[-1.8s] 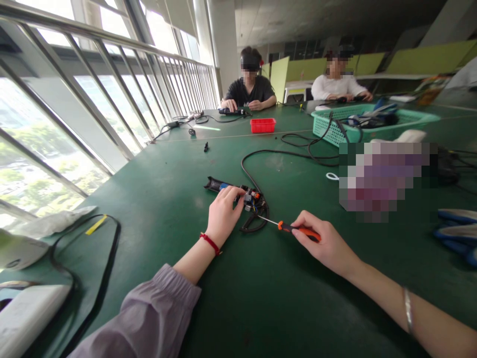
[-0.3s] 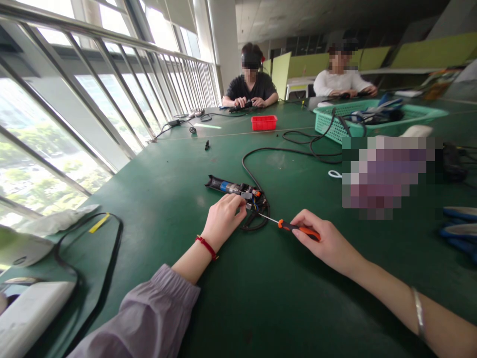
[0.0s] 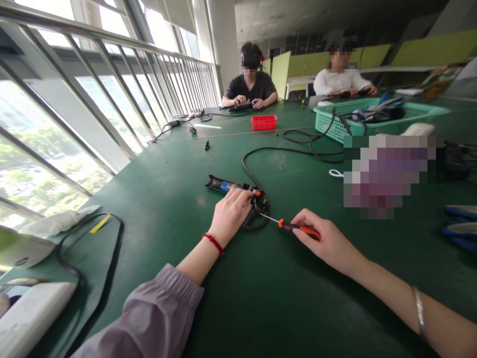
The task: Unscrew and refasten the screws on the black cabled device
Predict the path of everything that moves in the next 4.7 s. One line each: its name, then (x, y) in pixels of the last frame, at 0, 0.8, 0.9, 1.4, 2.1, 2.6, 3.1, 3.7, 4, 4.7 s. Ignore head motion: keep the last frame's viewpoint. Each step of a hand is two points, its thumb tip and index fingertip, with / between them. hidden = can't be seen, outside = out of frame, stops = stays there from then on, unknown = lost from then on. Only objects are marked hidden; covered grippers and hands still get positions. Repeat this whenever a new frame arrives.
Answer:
orange and black screwdriver: (294, 228) (294, 227) (292, 227) (293, 228) (299, 215) (295, 211) (258, 149) (266, 154) stops
left hand: (249, 201)/(252, 198) (253, 198)/(255, 199) (253, 198)/(255, 199) (250, 195)/(253, 196) (252, 198)/(254, 197) (248, 200)/(242, 183) (248, 193)/(243, 182) unknown
right hand: (294, 231)/(294, 231) (293, 233)/(292, 231) (294, 234)/(292, 228) (294, 233)/(292, 228) (302, 223)/(304, 214) (301, 223)/(301, 209) (254, 146)/(262, 146) (261, 150)/(266, 149) (260, 153)/(266, 152) (257, 149)/(265, 154)

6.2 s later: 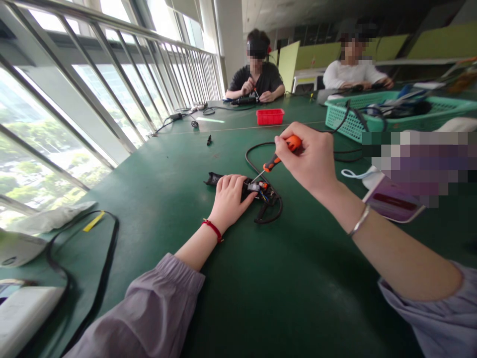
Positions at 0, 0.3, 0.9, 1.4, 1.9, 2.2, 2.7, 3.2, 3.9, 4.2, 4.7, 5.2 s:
orange and black screwdriver: (279, 157) (271, 151) (267, 157) (265, 166) (267, 171) (268, 176) (267, 172) (261, 163) (268, 172) (265, 172) (265, 170) (264, 164)
left hand: (255, 193)/(249, 182) (255, 193)/(249, 182) (255, 192)/(255, 182) (246, 191)/(248, 190) stops
right hand: (276, 140)/(280, 150) (273, 148)/(272, 128) (262, 158)/(258, 142) (258, 169)/(256, 159) (250, 174)/(262, 175) (249, 173)/(257, 163) (251, 171)/(253, 158) (252, 172)/(252, 143) (253, 168)/(253, 156) (251, 172)/(253, 155) (251, 170)/(257, 165) (252, 170)/(253, 152)

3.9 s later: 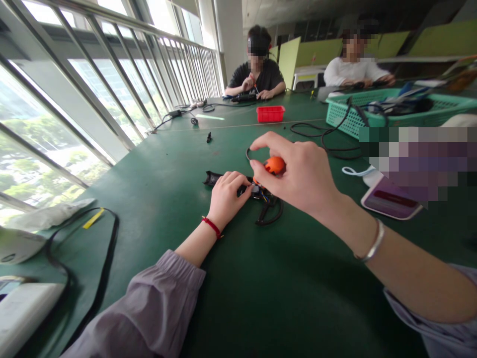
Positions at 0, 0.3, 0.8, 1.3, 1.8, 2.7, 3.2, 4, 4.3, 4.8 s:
orange and black screwdriver: (271, 168) (267, 168) (267, 166) (266, 160) (270, 170) (267, 166) (269, 173) (269, 167) (269, 170) (262, 164)
right hand: (256, 164)/(255, 152) (253, 168)/(255, 151) (253, 166)/(259, 161) (254, 166)/(255, 148) (253, 167)/(257, 159) (254, 167)/(255, 144) (251, 170)/(255, 163) (258, 169)/(255, 151) (249, 169)/(258, 157) (250, 170)/(256, 157)

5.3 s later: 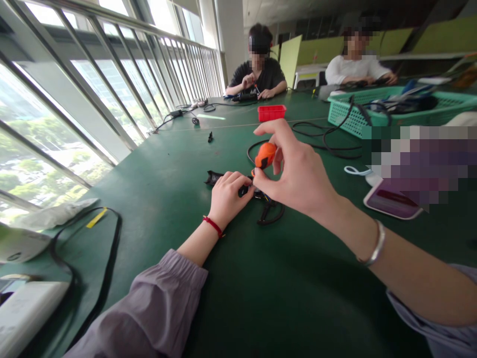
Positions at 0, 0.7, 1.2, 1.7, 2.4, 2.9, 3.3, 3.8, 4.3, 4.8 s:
orange and black screwdriver: (263, 159) (261, 159) (272, 170) (272, 173) (307, 221) (313, 216) (314, 217) (315, 214) (315, 210) (314, 207)
left hand: (252, 186)/(248, 188) (249, 188)/(248, 188) (249, 188)/(248, 189) (244, 193)/(247, 179) (247, 200)/(244, 183) (250, 200)/(244, 181) (250, 201)/(244, 182) (246, 199)/(245, 184) stops
right hand: (257, 170)/(255, 142) (255, 172)/(254, 143) (252, 169)/(259, 154) (264, 178)/(263, 157) (305, 229)/(306, 226) (312, 220)/(312, 217) (313, 220)/(312, 218) (317, 214)/(326, 194) (314, 210)/(313, 200) (313, 213)/(320, 196)

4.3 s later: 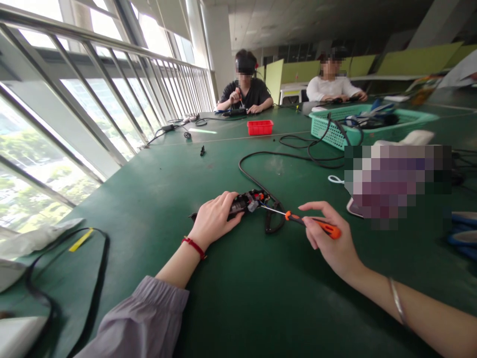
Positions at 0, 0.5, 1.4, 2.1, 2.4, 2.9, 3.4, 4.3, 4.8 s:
orange and black screwdriver: (303, 221) (301, 217) (303, 228) (284, 254) (284, 256) (283, 255) (308, 216) (288, 225) (288, 226)
black cabled device: (232, 206) (231, 206) (231, 209) (202, 210) (136, 214) (129, 216) (234, 215) (248, 198) (248, 198)
small black screw: hidden hidden hidden hidden hidden hidden (171, 212) (175, 210) (201, 212)
left hand: (239, 212)/(236, 198) (239, 212)/(236, 198) (240, 215)/(238, 197) (210, 215)/(204, 195) (149, 213)/(140, 203) (139, 214)/(134, 204) (235, 219)/(245, 206) (176, 209)/(177, 207) (260, 244)/(263, 242)
right hand: (301, 220)/(300, 211) (301, 223)/(306, 207) (302, 229)/(305, 213) (281, 269)/(266, 257) (281, 272)/(267, 259) (280, 269)/(266, 258) (296, 227)/(293, 204) (288, 239)/(274, 220) (287, 240)/(274, 221)

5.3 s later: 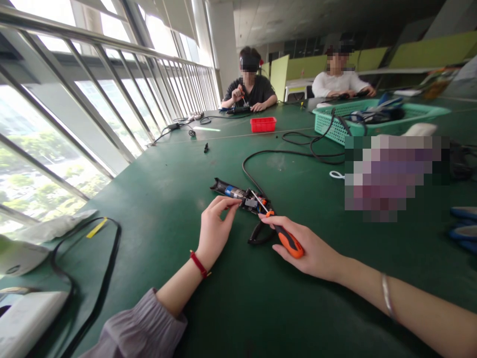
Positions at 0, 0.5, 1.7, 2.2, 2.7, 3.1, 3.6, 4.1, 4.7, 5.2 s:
orange and black screwdriver: (279, 228) (278, 229) (279, 229) (280, 229) (281, 229) (306, 230) (295, 230) (288, 187) (274, 158) (281, 167)
small black screw: (241, 201) (251, 198) hidden hidden hidden hidden hidden hidden hidden hidden
left hand: (237, 204)/(243, 204) (245, 201)/(250, 203) (254, 205)/(256, 203) (257, 206)/(260, 207) (255, 206)/(257, 206) (250, 207)/(248, 190) (251, 208)/(247, 193) (251, 206)/(244, 192) (252, 194)/(245, 183) (252, 195)/(245, 184)
right hand: (277, 249)/(262, 223) (276, 250)/(261, 224) (276, 248)/(262, 224) (276, 247)/(261, 223) (275, 249)/(262, 223) (298, 236)/(292, 227) (292, 237)/(291, 230) (285, 189)/(291, 184) (274, 153)/(273, 142) (289, 167)/(283, 158)

